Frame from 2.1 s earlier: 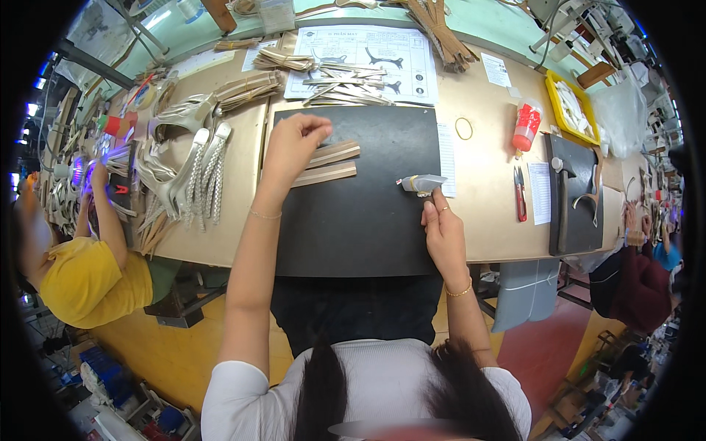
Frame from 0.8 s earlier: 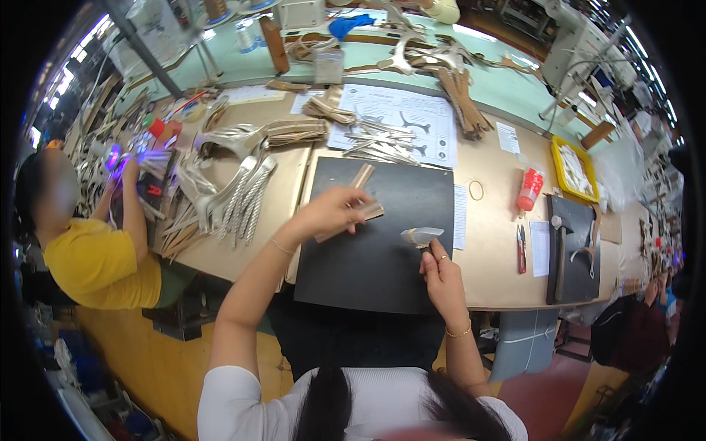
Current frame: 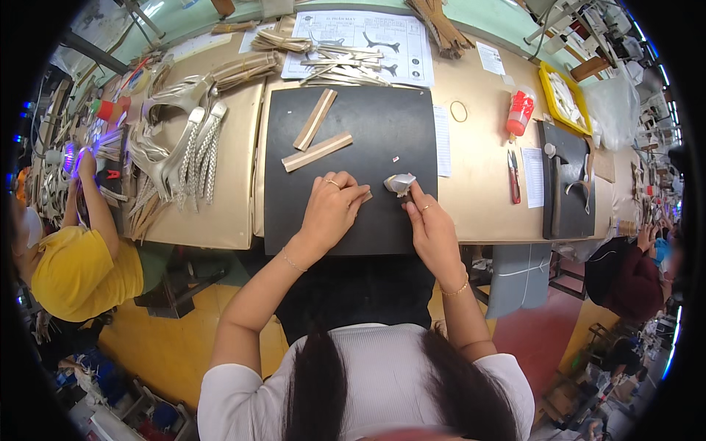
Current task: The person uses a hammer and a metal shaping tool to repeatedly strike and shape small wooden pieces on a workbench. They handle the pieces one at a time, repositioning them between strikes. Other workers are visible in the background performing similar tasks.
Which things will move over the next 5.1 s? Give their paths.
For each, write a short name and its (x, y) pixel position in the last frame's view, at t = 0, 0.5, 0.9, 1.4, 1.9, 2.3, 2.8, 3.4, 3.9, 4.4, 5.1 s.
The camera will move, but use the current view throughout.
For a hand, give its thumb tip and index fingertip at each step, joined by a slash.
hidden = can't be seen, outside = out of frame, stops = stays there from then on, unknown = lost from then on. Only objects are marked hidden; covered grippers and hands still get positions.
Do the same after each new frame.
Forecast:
hammer with metal head and wooden handle: (400, 184) (382, 187) (375, 187) (381, 184) (376, 188) (379, 188) (381, 194) (378, 193) (369, 192) (371, 191) (390, 187)
tan strip with pale center stripe: (365, 197) (366, 196) (365, 196) (365, 195) (366, 198) (363, 195) (357, 200) (363, 194) (347, 199) (348, 199) (371, 193)
left hand: (363, 197)/(366, 188) (363, 202)/(364, 195) (363, 205)/(364, 197) (363, 203)/(365, 198) (364, 207)/(363, 196) (365, 203)/(361, 196) (363, 198)/(361, 194) (362, 202)/(358, 197) (354, 199)/(352, 198) (355, 199)/(353, 197) (373, 195)/(369, 193)
right hand: (409, 205)/(409, 176) (394, 210)/(393, 176) (389, 208)/(385, 175) (391, 208)/(388, 173) (390, 212)/(384, 177) (392, 211)/(387, 175) (393, 218)/(391, 182) (390, 218)/(387, 183) (384, 220)/(379, 184) (385, 218)/(381, 184) (401, 213)/(401, 176)

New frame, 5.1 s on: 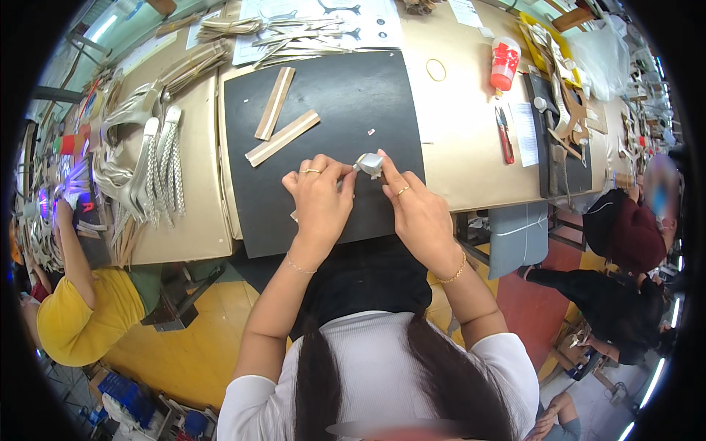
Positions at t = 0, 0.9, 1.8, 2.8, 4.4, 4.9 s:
tan strip with pale center stripe: (350, 172) (335, 178) (339, 177) (332, 182) stops

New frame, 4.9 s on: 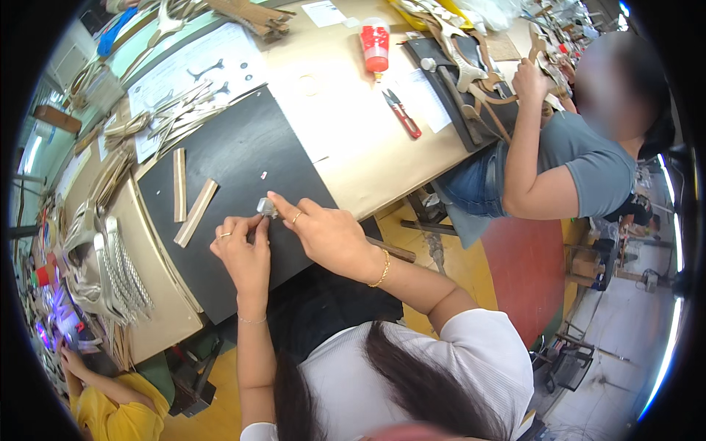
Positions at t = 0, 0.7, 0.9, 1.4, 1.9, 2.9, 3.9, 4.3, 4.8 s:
hammer with metal head and wooden handle: (267, 207) (260, 208) (259, 207) (258, 208) (258, 208) (260, 209) (258, 215) stops
tan strip with pale center stripe: (255, 228) (247, 227) (247, 227) (246, 226) (247, 228) (247, 229) (244, 233) stops

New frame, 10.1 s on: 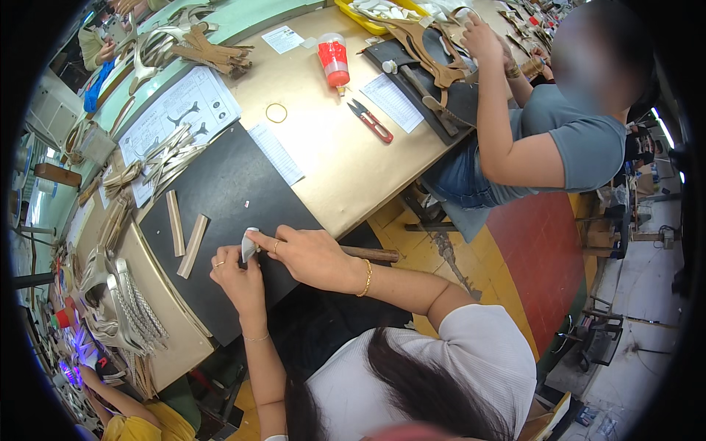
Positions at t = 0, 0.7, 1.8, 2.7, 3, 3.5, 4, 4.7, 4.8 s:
hammer with metal head and wooden handle: (250, 245) (249, 244) (263, 221) (252, 214) (252, 210) (251, 216) (251, 220) (258, 209) (260, 210)
tan strip with pale center stripe: (244, 263) (244, 263) (259, 239) (252, 258) (249, 258) (253, 258) stops
left hand: (251, 253)/(246, 250) (252, 251)/(246, 249) (263, 242)/(260, 242) (255, 260)/(250, 252) (251, 261)/(246, 256) (258, 258)/(255, 253) stops
right hand: (278, 255)/(253, 233) (279, 254)/(252, 233) (287, 230)/(264, 206) (257, 247)/(257, 213) (256, 247)/(254, 208) (260, 247)/(257, 210) (264, 245)/(258, 210) (264, 247)/(263, 201) (265, 246)/(264, 202)

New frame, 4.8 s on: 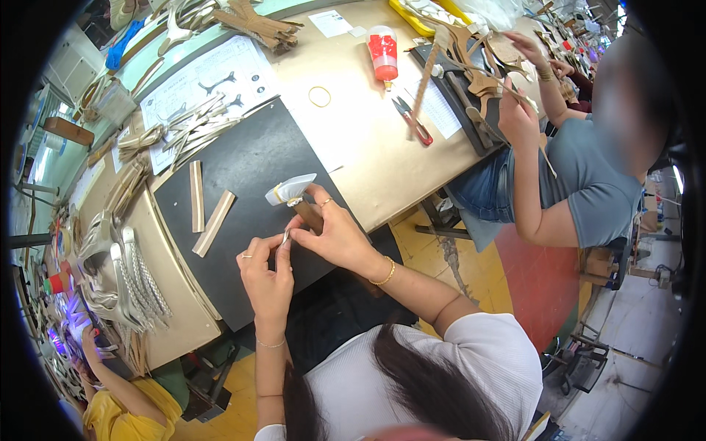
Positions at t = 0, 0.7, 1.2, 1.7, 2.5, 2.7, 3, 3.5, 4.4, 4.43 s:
hammer with metal head and wooden handle: (292, 194) (296, 191) (323, 171) (297, 194) (313, 211) (310, 221) (309, 226) (311, 221) (322, 211) (322, 211)
tan strip with pale center stripe: (284, 243) (287, 270) (280, 273) (286, 272) (283, 241) (283, 241) (285, 240) (291, 235) (302, 228) (303, 227)
left hand: (286, 241)/(284, 238) (290, 243)/(288, 243) (284, 246)/(282, 243) (291, 246)/(290, 244) (297, 242)/(284, 230) (295, 237)/(286, 229) (294, 231)/(289, 229) (296, 229)/(292, 231) (308, 230)/(299, 229) (307, 230)/(299, 230)
right hand: (293, 232)/(297, 186) (294, 230)/(298, 180) (307, 219)/(317, 169) (299, 240)/(299, 189) (326, 228)/(313, 198) (327, 237)/(311, 208) (326, 240)/(308, 213) (327, 235)/(309, 208) (342, 224)/(321, 200) (342, 224)/(321, 201)

